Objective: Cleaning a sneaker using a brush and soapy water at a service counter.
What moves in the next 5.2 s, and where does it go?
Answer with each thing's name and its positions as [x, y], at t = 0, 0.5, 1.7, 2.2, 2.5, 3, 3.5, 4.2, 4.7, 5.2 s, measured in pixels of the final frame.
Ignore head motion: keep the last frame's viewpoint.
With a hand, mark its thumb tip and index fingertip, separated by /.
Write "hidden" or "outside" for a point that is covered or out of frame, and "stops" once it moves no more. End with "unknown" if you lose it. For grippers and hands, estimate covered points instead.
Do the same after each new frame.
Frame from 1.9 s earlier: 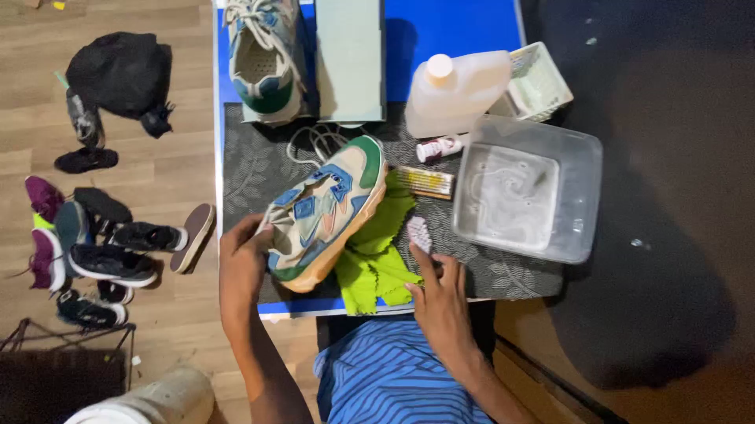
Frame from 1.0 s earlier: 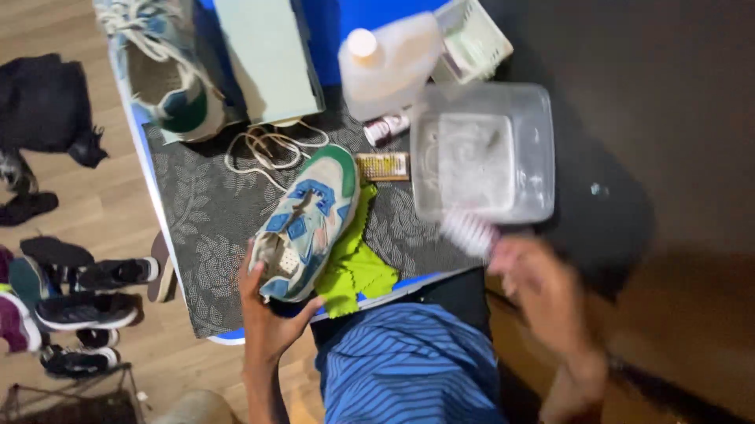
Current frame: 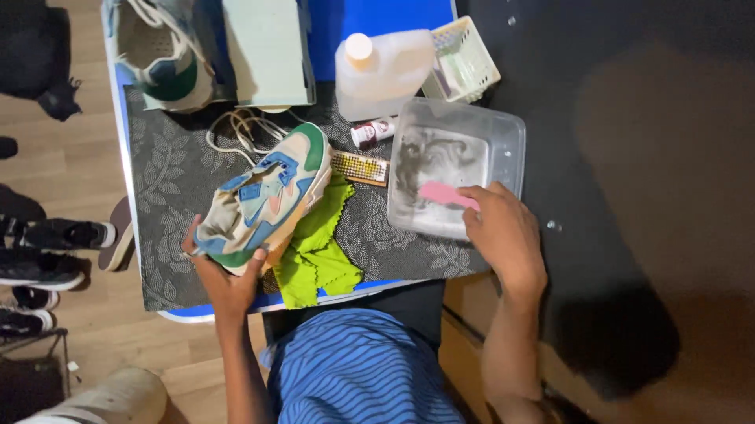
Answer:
white, blue and green sneaker without laces: [264, 198] [243, 204] [248, 213] [225, 221] [222, 218] [223, 214] [224, 215] [226, 223] [241, 241] [244, 246]
pink scrub brush: [451, 197] [451, 197] [466, 218] [328, 246] [318, 211] [320, 207] [317, 200] [324, 205] [351, 234] [327, 246]
left hand: [264, 247]/[198, 217] [220, 242]/[146, 219] [254, 264]/[199, 241] [197, 272]/[168, 243] [200, 254]/[146, 229] [208, 246]/[182, 217] [216, 246]/[188, 220] [220, 253]/[194, 233] [223, 269]/[207, 247] [232, 274]/[208, 255]
right hand: [470, 211]/[459, 198] [468, 208]/[456, 191] [471, 229]/[476, 215] [345, 258]/[341, 244] [325, 225]/[324, 206] [327, 222]/[323, 200] [324, 218]/[317, 190] [334, 231]/[329, 199] [362, 252]/[361, 226] [342, 264]/[335, 238]

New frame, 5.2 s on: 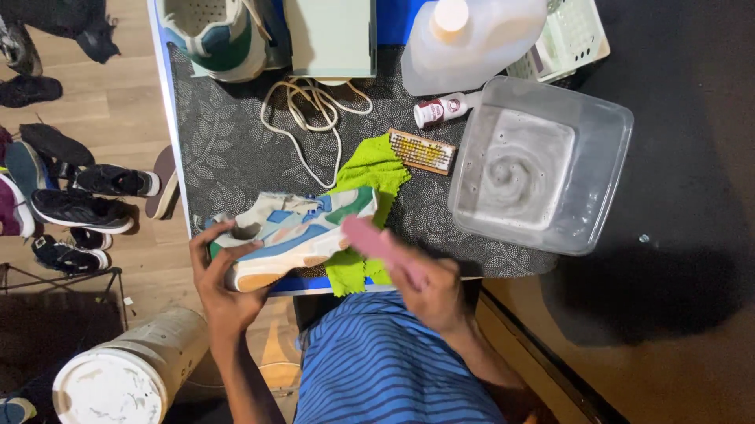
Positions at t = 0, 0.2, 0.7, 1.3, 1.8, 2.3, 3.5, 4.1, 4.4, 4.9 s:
white, blue and green sneaker without laces: [293, 237] [294, 232] [298, 226] [300, 228] [305, 229] [305, 231] [307, 234] [310, 234] [304, 236] [304, 232]
pink scrub brush: [381, 247] [396, 225] [395, 219] [397, 230] [363, 271] [372, 272] [391, 249] [356, 280] [352, 275] [383, 245]
left hand: [280, 264]/[257, 246] [286, 261]/[263, 251] [293, 255]/[268, 242] [291, 256]/[267, 243] [298, 269]/[275, 252] [299, 280]/[276, 252] [226, 251]/[244, 252] [227, 253]/[249, 255] [227, 252]/[244, 259] [224, 251]/[242, 257]
right hand: [396, 267]/[391, 241] [405, 243]/[404, 214] [400, 238]/[402, 210] [403, 247]/[405, 217] [377, 288]/[369, 266] [355, 277]/[344, 241] [395, 270]/[394, 257] [329, 288]/[322, 264] [357, 285]/[344, 270] [391, 259]/[385, 240]

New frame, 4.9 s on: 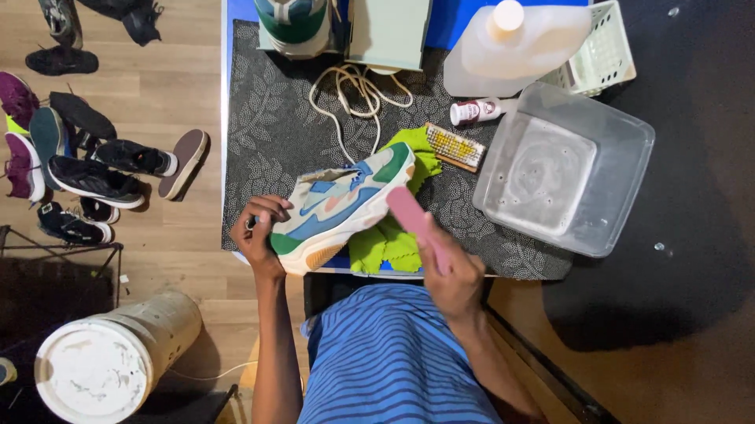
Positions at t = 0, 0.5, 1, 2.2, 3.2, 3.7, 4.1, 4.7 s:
pink scrub brush: [418, 225] [381, 249] [383, 242] [432, 198] [380, 244] [398, 229] [414, 199] [426, 172]
right hand: [423, 239]/[422, 219] [393, 262]/[389, 248] [395, 253]/[386, 243] [436, 218]/[437, 195] [392, 257]/[397, 242] [407, 247]/[408, 223] [410, 228]/[428, 194] [427, 208]/[434, 171]

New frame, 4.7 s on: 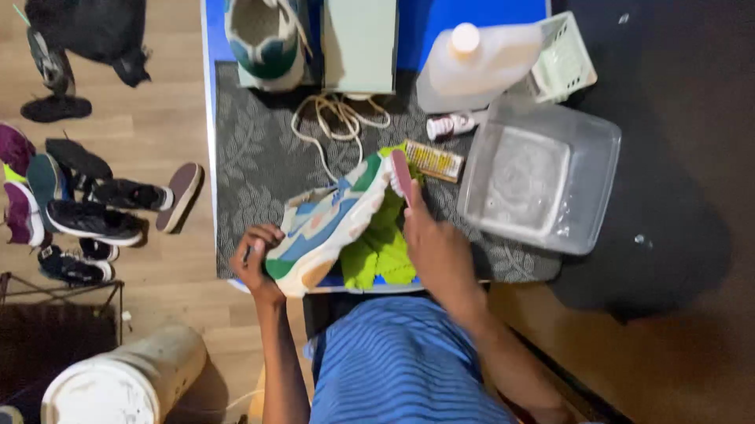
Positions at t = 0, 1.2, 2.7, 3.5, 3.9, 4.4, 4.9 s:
pink scrub brush: [405, 185] [407, 210] [394, 231] [389, 237] [381, 251] [376, 239] [394, 226]
right hand: [408, 219]/[412, 183] [419, 243]/[419, 198] [402, 251]/[396, 235] [386, 251]/[391, 261] [394, 263]/[384, 244] [404, 262]/[404, 263] [394, 250]/[415, 280]

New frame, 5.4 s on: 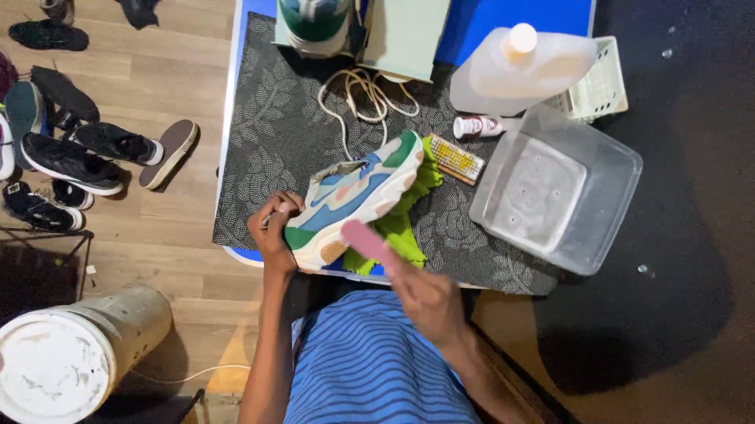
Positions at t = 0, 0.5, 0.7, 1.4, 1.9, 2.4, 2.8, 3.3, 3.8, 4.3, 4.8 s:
pink scrub brush: [376, 250] [386, 243] [406, 229] [422, 213] [433, 204] [446, 203] [410, 232] [367, 265] [389, 248] [379, 256] [379, 252]
right hand: [389, 269]/[389, 263] [409, 267]/[399, 254] [414, 251]/[439, 270] [443, 235]/[453, 253] [451, 240]/[457, 252] [463, 245]/[459, 256] [434, 262]/[426, 259] [382, 281]/[387, 298] [397, 267]/[395, 279] [388, 269]/[392, 291] [387, 266]/[394, 293]

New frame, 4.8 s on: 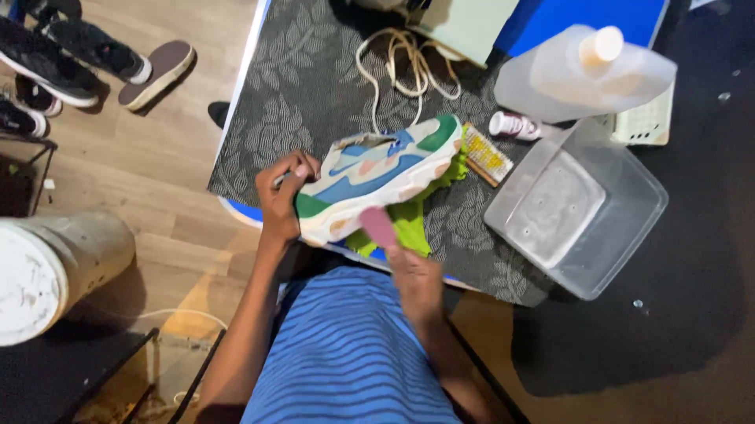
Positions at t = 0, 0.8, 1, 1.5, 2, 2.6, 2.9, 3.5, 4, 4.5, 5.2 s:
white, blue and green sneaker without laces: [375, 178] [401, 190] [402, 193] [401, 191] [377, 182] [377, 180] [377, 171] [374, 173] stops
pink scrub brush: [383, 236] [399, 258] [418, 251] [419, 247] [420, 244] [417, 232] [412, 226] [402, 227] [361, 235] [383, 214] [364, 236]
left hand: [307, 162]/[297, 190] [346, 194]/[322, 219] [353, 198]/[327, 224] [352, 198]/[329, 228] [317, 191]/[310, 213] [321, 186]/[315, 206] [319, 194]/[321, 197] [313, 182]/[308, 201] [318, 187]/[311, 204] [315, 188]/[314, 203] [316, 192]/[309, 213]
right hand: [390, 252]/[391, 279] [410, 273]/[418, 303] [431, 264]/[444, 308] [434, 257]/[440, 295] [441, 251]/[448, 259] [430, 243]/[430, 253] [415, 240]/[422, 230] [414, 235]/[411, 226] [377, 233]/[369, 237] [401, 209]/[393, 211] [357, 228]/[376, 230]

